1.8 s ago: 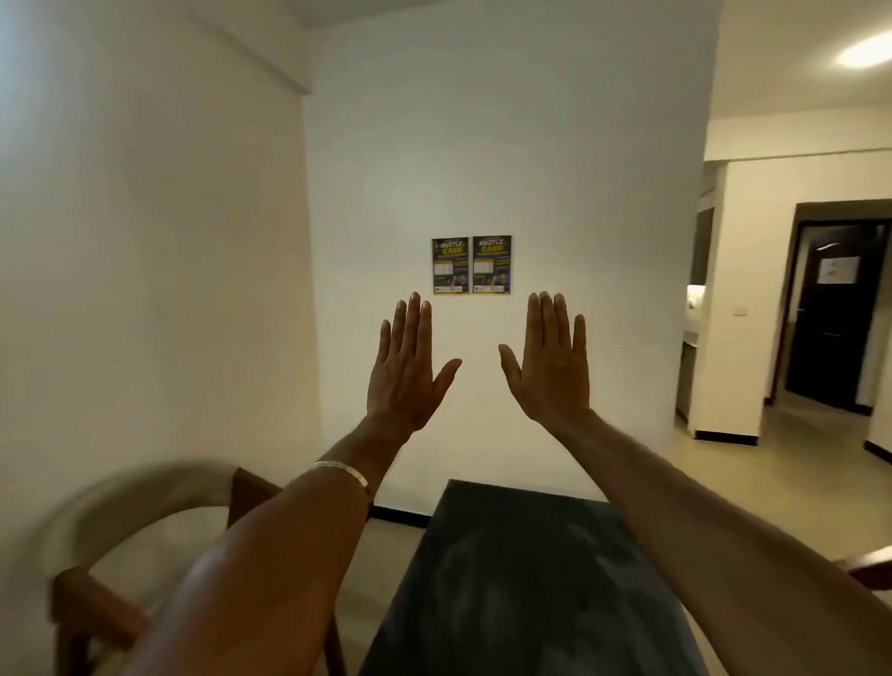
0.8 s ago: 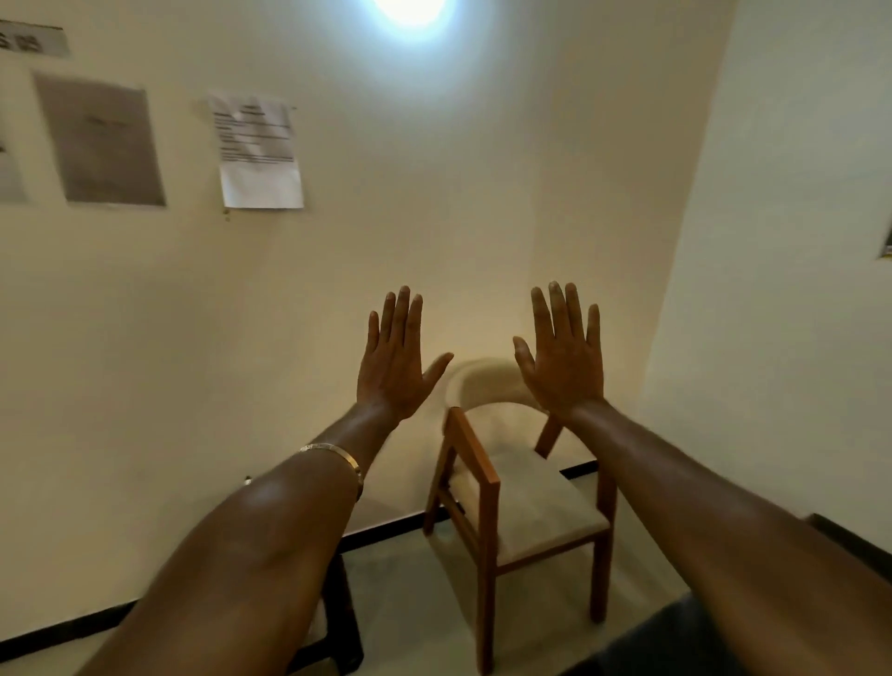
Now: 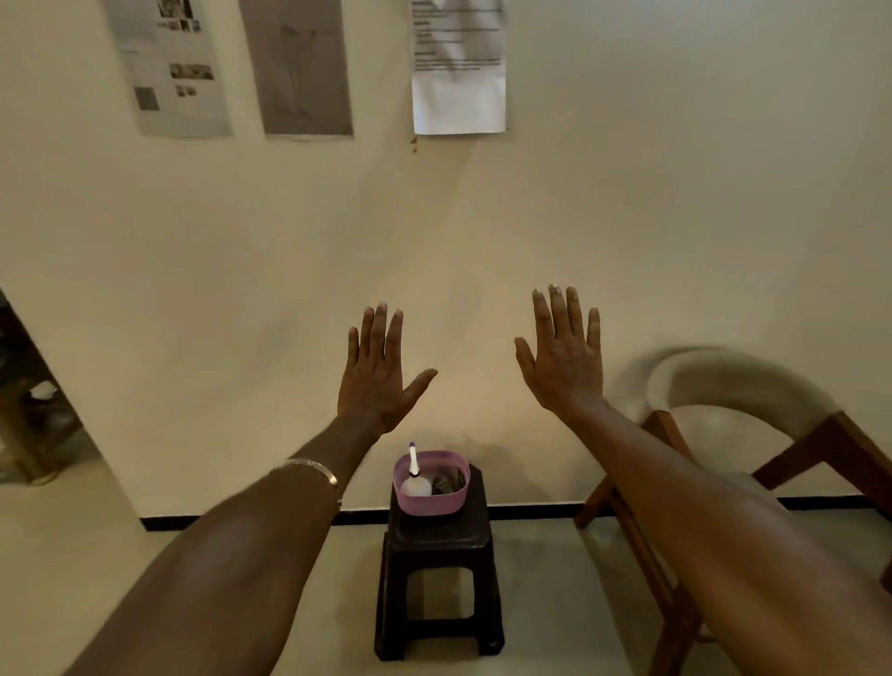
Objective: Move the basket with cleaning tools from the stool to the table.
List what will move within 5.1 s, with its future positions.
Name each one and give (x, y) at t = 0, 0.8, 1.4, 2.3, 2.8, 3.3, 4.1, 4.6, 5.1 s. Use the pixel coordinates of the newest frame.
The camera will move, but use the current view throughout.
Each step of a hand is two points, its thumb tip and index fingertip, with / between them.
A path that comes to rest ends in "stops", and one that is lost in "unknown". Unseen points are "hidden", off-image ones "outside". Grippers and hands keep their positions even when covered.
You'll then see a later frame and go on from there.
pink plastic basket: (431, 484) (431, 484) (431, 484) (429, 483) (434, 462) (445, 427) (461, 434) (496, 473) (633, 581)
white spray bottle with blue nozzle: (415, 477) (415, 477) (415, 477) (412, 477) (416, 455) (428, 421) (443, 426) (471, 457) (602, 548)
checkered rag: (447, 481) (447, 481) (447, 481) (443, 477) (449, 458) (464, 425) (481, 439) (514, 488) (658, 627)
left hand: (431, 369)/(395, 311) (408, 353)/(383, 326) (394, 389)/(375, 374) (398, 478)/(392, 478) (404, 458)/(397, 458) (413, 423)/(408, 424) (436, 435)/(427, 425) (458, 465)/(459, 451) (590, 524)/(594, 522)
right hand: (523, 339)/(542, 294) (460, 343)/(468, 317) (447, 395)/(455, 376) (456, 479)/(462, 453) (462, 457)/(469, 434) (482, 424)/(486, 399) (502, 441)/(511, 413) (533, 485)/(553, 462) (688, 642)/(744, 630)

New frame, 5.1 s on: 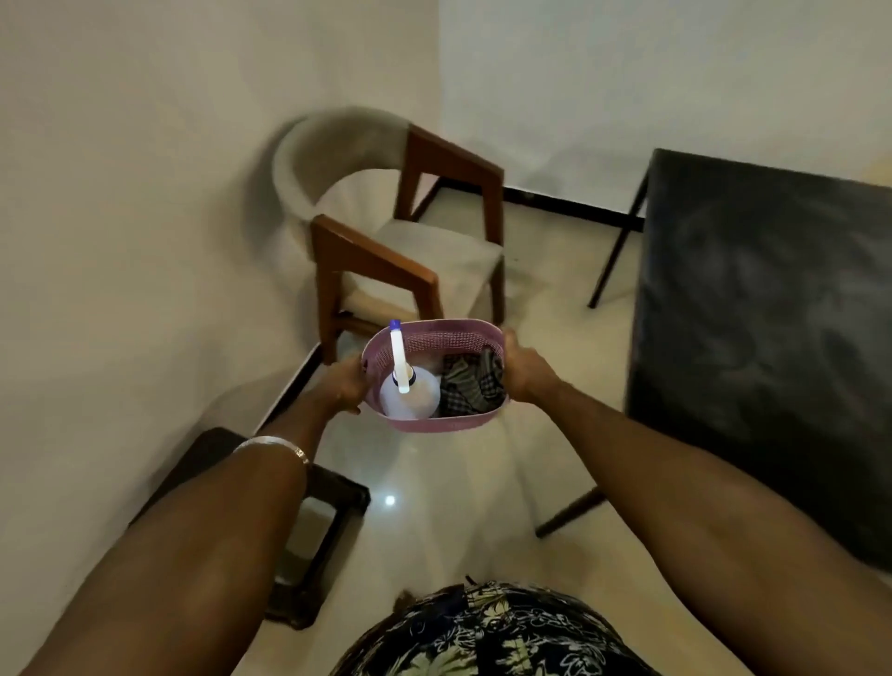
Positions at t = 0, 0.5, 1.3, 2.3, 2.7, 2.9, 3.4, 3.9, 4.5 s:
pink plastic basket: (435, 375) (672, 407) (887, 557) outside outside outside outside outside (889, 233)
white spray bottle with blue nozzle: (407, 382) (639, 397) (843, 525) outside outside outside outside outside outside
checkered rag: (471, 383) (703, 432) outside outside outside outside outside outside outside
left hand: (377, 374)/(376, 367) (616, 387)/(598, 381) (845, 497)/(821, 492) outside outside outside outside outside (878, 266)/(857, 270)
right hand: (494, 373)/(506, 329) (740, 443)/(787, 387) outside outside outside outside outside outside (872, 212)/(836, 190)

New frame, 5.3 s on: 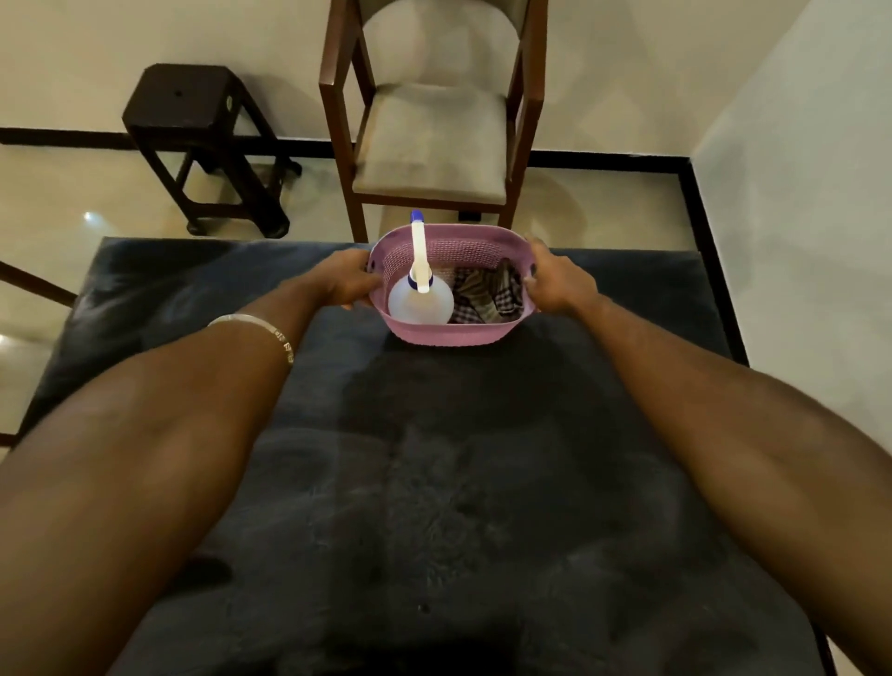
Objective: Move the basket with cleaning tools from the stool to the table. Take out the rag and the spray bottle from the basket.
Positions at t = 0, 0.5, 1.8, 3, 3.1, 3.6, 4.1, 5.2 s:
checkered rag: (486, 294) (479, 285) (467, 290) (478, 266) (479, 263) (477, 361) (468, 425) (504, 380)
left hand: (387, 277)/(386, 271) (386, 269)/(386, 264) (430, 294)/(416, 249) (415, 293)/(413, 263) (410, 291)/(402, 258) (429, 324)/(477, 343) (457, 426)/(460, 416) (412, 321)/(386, 287)
right hand: (520, 280)/(523, 240) (511, 269)/(521, 218) (480, 284)/(480, 274) (494, 253)/(498, 231) (499, 248)/(503, 224) (500, 348)/(488, 333) (537, 391)/(471, 410) (551, 365)/(514, 344)

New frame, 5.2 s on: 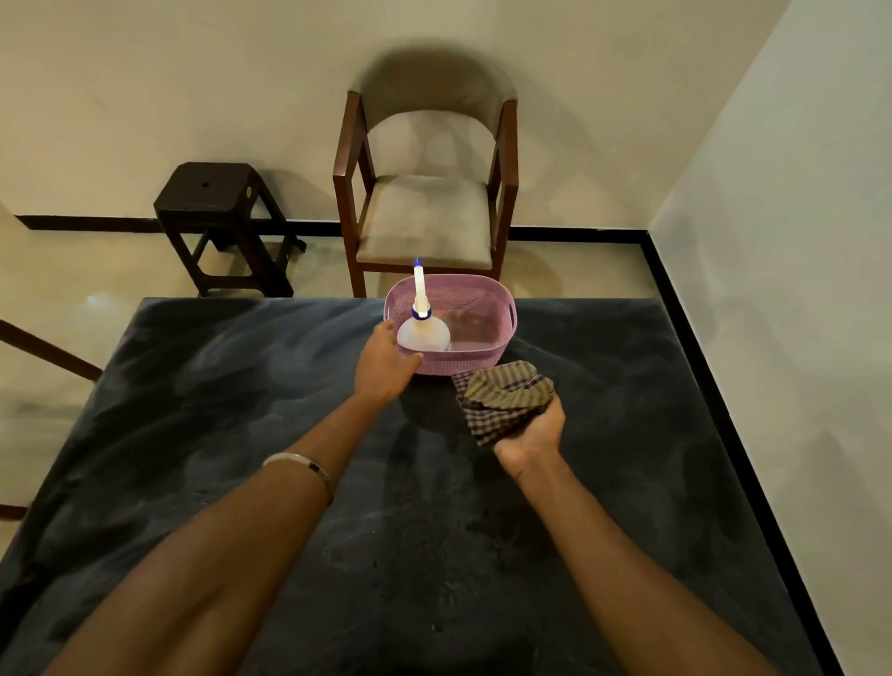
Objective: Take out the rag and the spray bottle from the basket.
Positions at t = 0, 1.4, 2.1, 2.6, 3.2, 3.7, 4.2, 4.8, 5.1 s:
white spray bottle with blue nozzle: (422, 321) (417, 376) (395, 667) (327, 631) (324, 620) (287, 648) (341, 543) (401, 339) (410, 289)
checkered rag: (502, 399) (541, 409) (515, 441) (492, 446) (470, 459) (479, 439) (481, 399) (496, 351) (497, 351)
left hand: (421, 352)/(399, 325) (434, 328)/(429, 314) (464, 582)/(459, 579) (382, 550)/(376, 542) (400, 544)/(390, 541) (369, 586)/(356, 576) (376, 485)/(372, 475) (424, 293)/(404, 264) (431, 250)/(408, 216)
right hand: (541, 383)/(508, 368) (629, 385)/(549, 371) (597, 412)/(523, 397) (573, 417)/(500, 401) (545, 423)/(474, 408) (556, 426)/(493, 395) (556, 378)/(493, 358) (553, 329)/(502, 320) (549, 330)/(505, 323)

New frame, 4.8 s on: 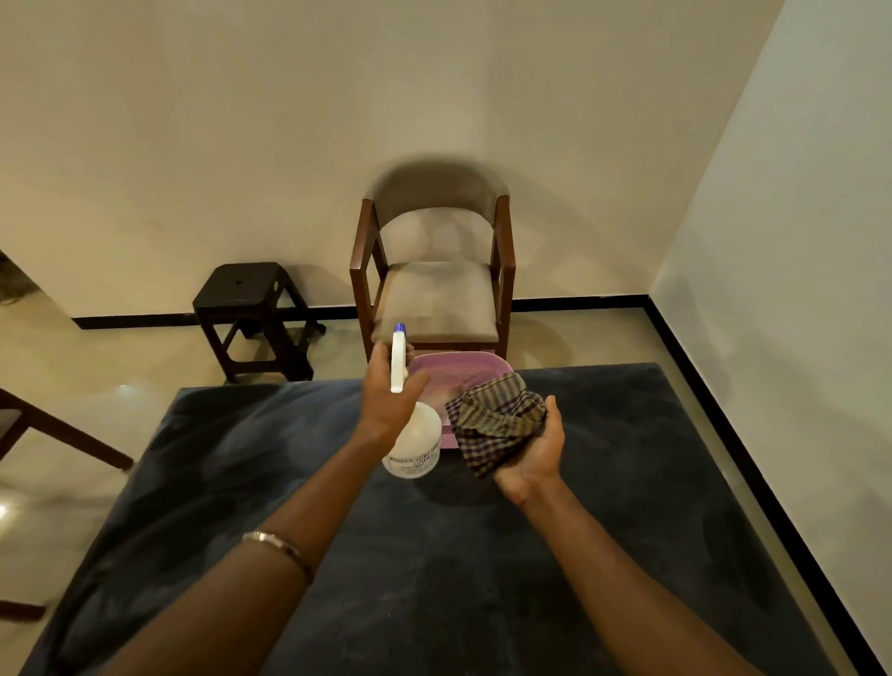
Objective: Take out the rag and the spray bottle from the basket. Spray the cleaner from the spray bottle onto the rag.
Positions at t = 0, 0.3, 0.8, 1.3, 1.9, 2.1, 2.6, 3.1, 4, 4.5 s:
white spray bottle with blue nozzle: (408, 414) (417, 368) (426, 383) (433, 395) stops
checkered rag: (495, 421) (497, 420) (509, 439) (502, 443) (491, 475) (492, 502) (468, 671) outside outside outside
left hand: (427, 373)/(408, 348) (433, 334)/(412, 307) (453, 357)/(420, 332) (455, 386)/(427, 348) (419, 432)/(393, 395) (394, 471)/(367, 432) (301, 660)/(281, 603) outside outside outside
right hand: (544, 398)/(499, 392) (542, 398)/(503, 394) (552, 418)/(516, 413) (544, 424)/(507, 416) (546, 456)/(500, 438) (549, 482)/(502, 460) (535, 645)/(476, 606) outside outside outside

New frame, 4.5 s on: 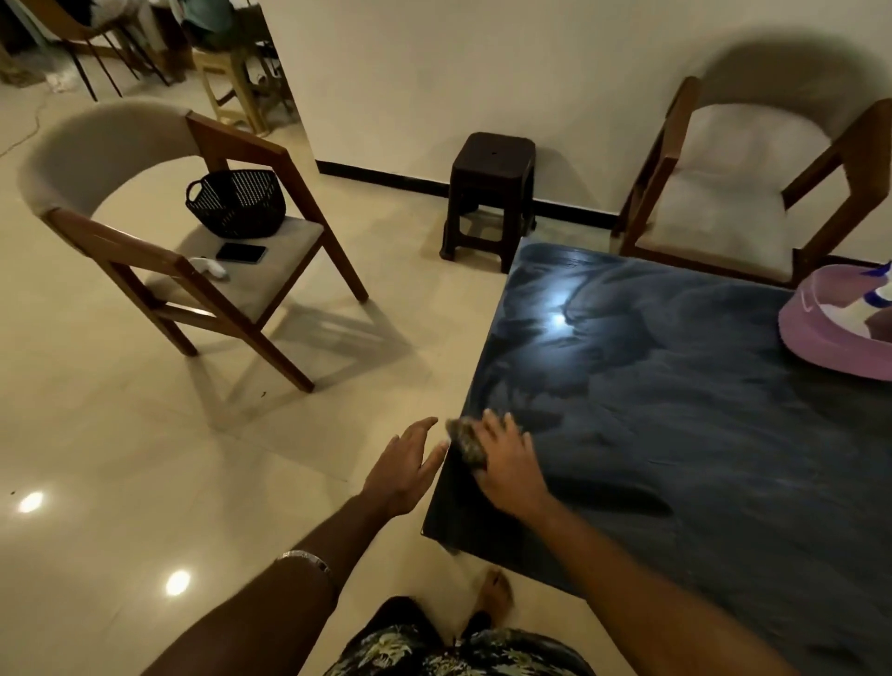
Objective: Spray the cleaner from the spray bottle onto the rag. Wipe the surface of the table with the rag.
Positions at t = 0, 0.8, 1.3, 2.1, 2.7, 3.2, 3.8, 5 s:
checkered rag: (479, 445) (487, 414) (534, 481) (606, 576) (481, 481) (646, 411) (580, 365) (504, 273)
left hand: (443, 441)/(435, 419) (423, 425)/(419, 409) (434, 427)/(435, 411) (438, 449)/(438, 425) (465, 427)/(458, 404) (501, 385)/(484, 367) (482, 355)/(471, 344) (487, 270)/(475, 272)
right hand: (468, 467)/(470, 418) (458, 438)/(472, 393) (513, 507)/(533, 467) (575, 593)/(609, 553) (456, 512)/(463, 462) (604, 401)/(641, 391) (561, 377)/(573, 355) (495, 287)/(499, 268)

